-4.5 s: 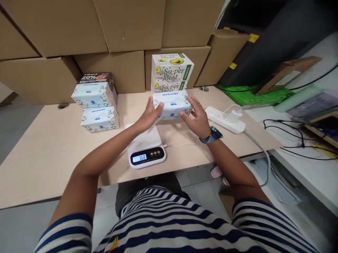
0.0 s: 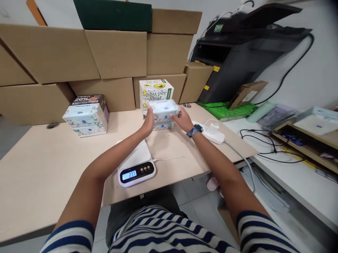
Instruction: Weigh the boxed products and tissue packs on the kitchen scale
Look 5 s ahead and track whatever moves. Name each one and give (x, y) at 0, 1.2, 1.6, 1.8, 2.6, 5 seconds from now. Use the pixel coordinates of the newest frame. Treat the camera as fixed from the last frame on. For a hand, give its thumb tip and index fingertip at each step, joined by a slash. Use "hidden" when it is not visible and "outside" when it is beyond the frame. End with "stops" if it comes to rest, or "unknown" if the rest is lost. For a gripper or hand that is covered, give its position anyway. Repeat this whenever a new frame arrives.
light blue Manhua tissue pack: (164, 110) (158, 111) (136, 117) stops
light blue Manhua tissue pack: (82, 115) (82, 115) (82, 115) (82, 115) (131, 147) (142, 146)
right hand: (169, 112)/(173, 102) (160, 114)/(167, 97) (146, 115)/(149, 98) (112, 115)/(124, 104) (155, 151)/(147, 137) (166, 135)/(159, 129)

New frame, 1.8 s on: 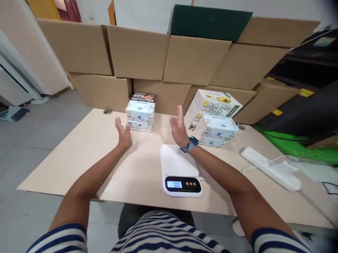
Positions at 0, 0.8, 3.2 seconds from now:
light blue Manhua tissue pack: (140, 110) (187, 151) (187, 152)
left hand: (129, 122)/(119, 115) (167, 178)/(168, 151) (159, 143)/(160, 136)
right hand: (173, 113)/(181, 104) (222, 166)/(201, 146) (227, 150)/(209, 140)

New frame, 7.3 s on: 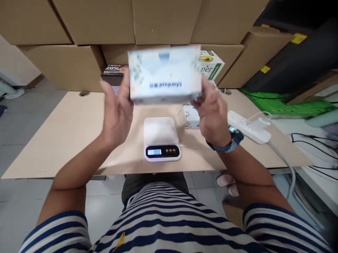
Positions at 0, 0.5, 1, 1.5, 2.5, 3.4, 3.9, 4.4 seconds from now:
light blue Manhua tissue pack: (165, 74) (162, 120) (163, 123) (163, 124) (166, 129) (170, 134) stops
left hand: (104, 77)/(145, 69) (128, 120)/(141, 114) (138, 124)/(148, 119) (137, 121)/(146, 123) (139, 126)/(155, 117) unknown
right hand: (205, 95)/(191, 70) (184, 123)/(178, 115) (198, 117)/(180, 120) (196, 115)/(179, 127) (191, 126)/(180, 117) (193, 135)/(175, 125) (192, 134)/(177, 121) (195, 136)/(180, 119)

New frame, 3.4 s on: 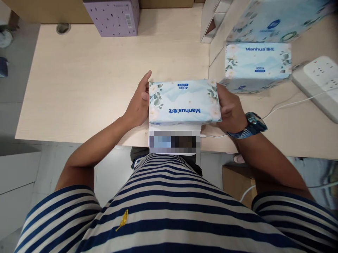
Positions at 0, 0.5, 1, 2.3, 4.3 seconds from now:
right hand: (227, 107)/(195, 87) (226, 105)/(200, 78) (230, 109)/(207, 74) (196, 143)/(240, 69) unknown

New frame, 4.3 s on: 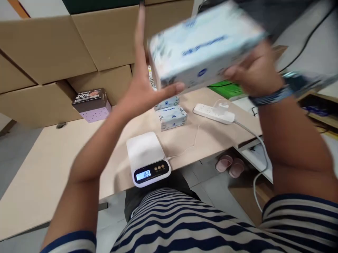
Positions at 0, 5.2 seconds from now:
light blue Manhua tissue pack: (206, 48) (175, 103)
left hand: (178, 94)/(158, 23) (94, 177)/(112, 149)

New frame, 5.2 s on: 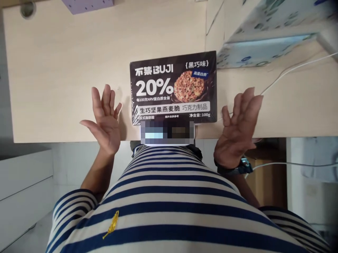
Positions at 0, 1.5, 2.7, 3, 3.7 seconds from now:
dark brown BUJI oat crisp box: (173, 88) (206, 85) (201, 76) (205, 78) (232, 82)
left hand: (69, 133)/(101, 86) (140, 195)/(147, 84) (183, 101)/(196, 79) (187, 101)/(200, 80) (229, 103)/(221, 98)
right hand: (246, 146)/(254, 91) (238, 147)/(291, 82) (242, 107)/(256, 66) (234, 108)/(230, 97) (244, 122)/(233, 119)

